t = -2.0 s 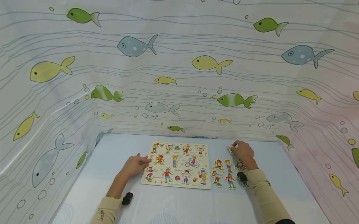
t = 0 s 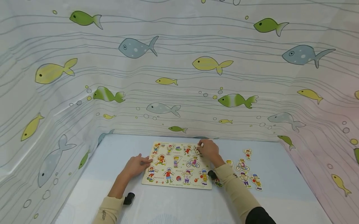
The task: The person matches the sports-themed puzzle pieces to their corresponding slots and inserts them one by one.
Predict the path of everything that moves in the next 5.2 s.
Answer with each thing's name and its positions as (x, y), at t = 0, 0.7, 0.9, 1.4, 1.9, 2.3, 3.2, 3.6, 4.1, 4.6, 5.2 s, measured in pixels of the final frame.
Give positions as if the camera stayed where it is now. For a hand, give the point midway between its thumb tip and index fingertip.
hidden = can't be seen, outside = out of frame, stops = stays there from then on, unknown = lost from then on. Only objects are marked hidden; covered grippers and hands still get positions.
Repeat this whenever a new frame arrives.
red-shirted soccer player puzzle piece: (197, 151) (189, 151) stops
right hand: (194, 148) (187, 148) (186, 149) (185, 149) (184, 149) (184, 149) (188, 148) (196, 149) (205, 148) (214, 149) (226, 150)

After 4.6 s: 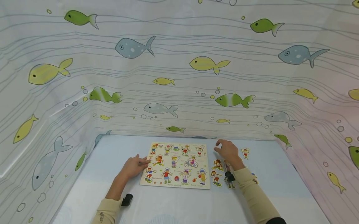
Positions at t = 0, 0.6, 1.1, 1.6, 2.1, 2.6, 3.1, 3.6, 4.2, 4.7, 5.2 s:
small red-and-white athlete puzzle piece: (245, 154) hidden hidden (244, 152) (245, 153) (244, 153) (239, 152) (232, 151) (220, 148) (210, 148) (204, 150)
right hand: (212, 148) (224, 150) (234, 152) (241, 153) (245, 154) (244, 154) (238, 152) (230, 151) (217, 148) (207, 148) (201, 150)

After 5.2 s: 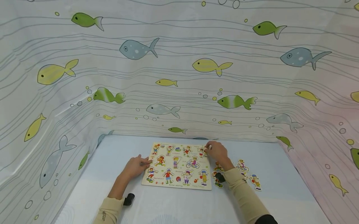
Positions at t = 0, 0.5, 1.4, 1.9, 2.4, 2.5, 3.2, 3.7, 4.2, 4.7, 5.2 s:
right hand: (202, 150) (200, 152) (198, 153) (199, 152) (206, 155) (207, 156) (212, 164) (215, 167) stops

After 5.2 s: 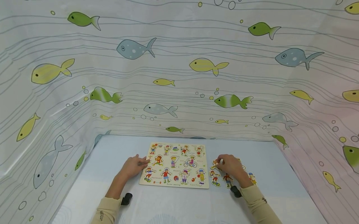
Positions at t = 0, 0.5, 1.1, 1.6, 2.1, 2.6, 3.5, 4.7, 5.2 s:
orange runner puzzle piece: (216, 164) (210, 163) (197, 160) (189, 161) (178, 161) (170, 161) (158, 161) stops
right hand: (214, 166) (208, 164) (195, 161) (185, 160) (176, 161) (167, 161) (155, 161) stops

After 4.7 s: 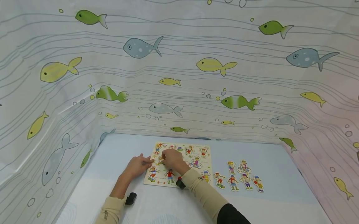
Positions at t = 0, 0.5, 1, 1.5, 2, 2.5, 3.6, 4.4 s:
right hand: (159, 162) (161, 161) (169, 161) (182, 163) (194, 164) (209, 164) (229, 169) (224, 165)

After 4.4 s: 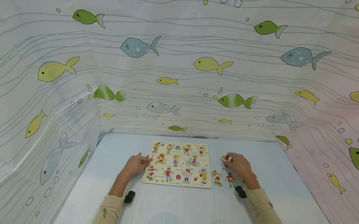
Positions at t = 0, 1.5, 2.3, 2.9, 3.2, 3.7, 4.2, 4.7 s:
purple-clad blond child puzzle piece: (224, 162) (197, 160) (183, 159) (177, 159) stops
right hand: (222, 163) (193, 160) (179, 160) (173, 160) stops

